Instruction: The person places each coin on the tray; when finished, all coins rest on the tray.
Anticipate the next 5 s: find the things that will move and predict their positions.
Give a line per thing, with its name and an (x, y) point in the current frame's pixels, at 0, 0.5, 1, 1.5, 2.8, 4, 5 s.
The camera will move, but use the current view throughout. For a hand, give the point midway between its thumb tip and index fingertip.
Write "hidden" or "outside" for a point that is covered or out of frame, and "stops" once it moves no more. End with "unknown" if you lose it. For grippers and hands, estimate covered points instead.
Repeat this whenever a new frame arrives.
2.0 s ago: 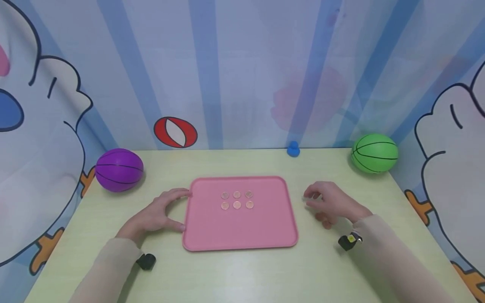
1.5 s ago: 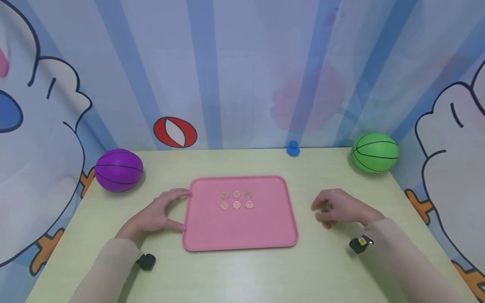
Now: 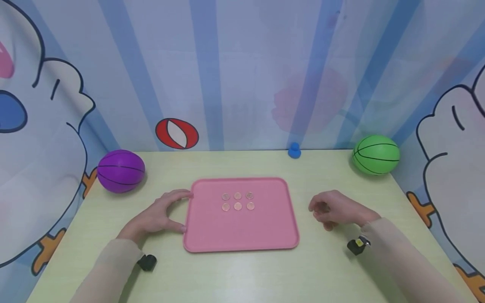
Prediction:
copper coin: hidden hidden hidden hidden (312, 213) (297, 203) (259, 203)
right hand: (307, 210) (306, 211) (306, 210) (305, 209) (306, 211) (291, 200) (257, 200)

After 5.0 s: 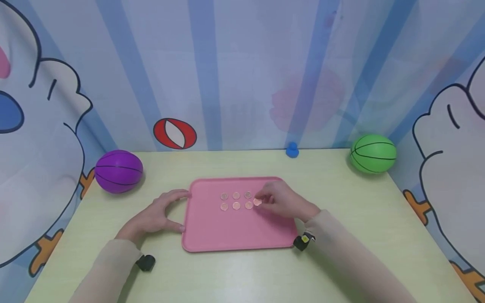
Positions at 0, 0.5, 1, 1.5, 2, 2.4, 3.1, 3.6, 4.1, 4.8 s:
copper coin: (258, 202) (243, 206) (233, 209) (231, 214) (229, 217) (226, 217) stops
right hand: (255, 200) (241, 203) (231, 206) (229, 210) (229, 212) (227, 212) (225, 214) (225, 214) (234, 209) (284, 199)

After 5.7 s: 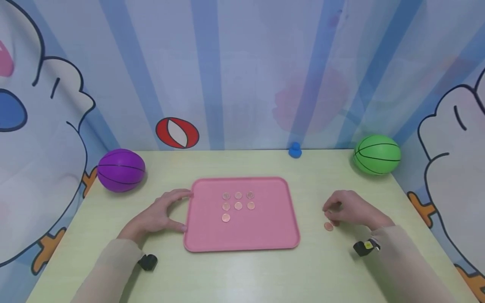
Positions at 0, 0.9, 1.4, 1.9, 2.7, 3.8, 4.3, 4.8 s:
copper coin: hidden hidden hidden hidden hidden (323, 209) (309, 200) (293, 201)
right hand: (318, 209) (315, 207) (315, 207) (314, 207) (313, 207) (314, 206) (301, 197) (286, 197)

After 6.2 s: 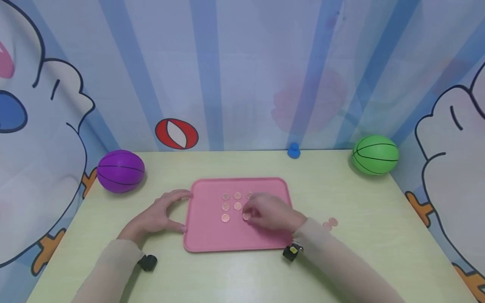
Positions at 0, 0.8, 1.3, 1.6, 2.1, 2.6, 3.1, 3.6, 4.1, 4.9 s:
right hand: (244, 212) (242, 214) (239, 212) (238, 213) (238, 214) (238, 214) (255, 208) (281, 203) (305, 206) (324, 214)

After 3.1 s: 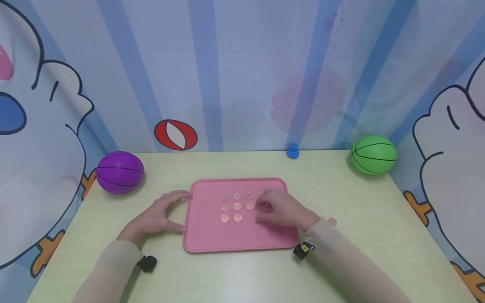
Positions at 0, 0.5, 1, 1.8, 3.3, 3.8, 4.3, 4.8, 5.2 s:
right hand: (254, 208) (280, 203) (304, 206) (323, 214) (320, 214) stops

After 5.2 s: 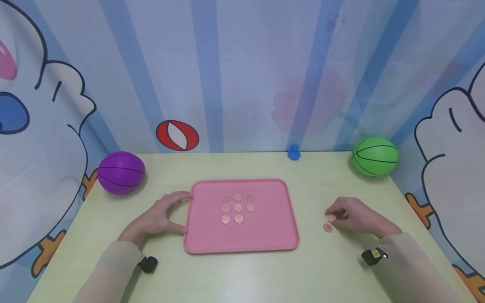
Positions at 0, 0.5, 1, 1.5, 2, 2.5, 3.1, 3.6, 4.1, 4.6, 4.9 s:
copper coin: (331, 217) (316, 208) (294, 205) (272, 209) (259, 216) (256, 219) (254, 218) stops
right hand: (320, 214) (308, 205) (287, 201) (268, 207) (256, 212) (253, 214) (252, 213) (251, 214) (250, 214) (266, 207) (282, 204)

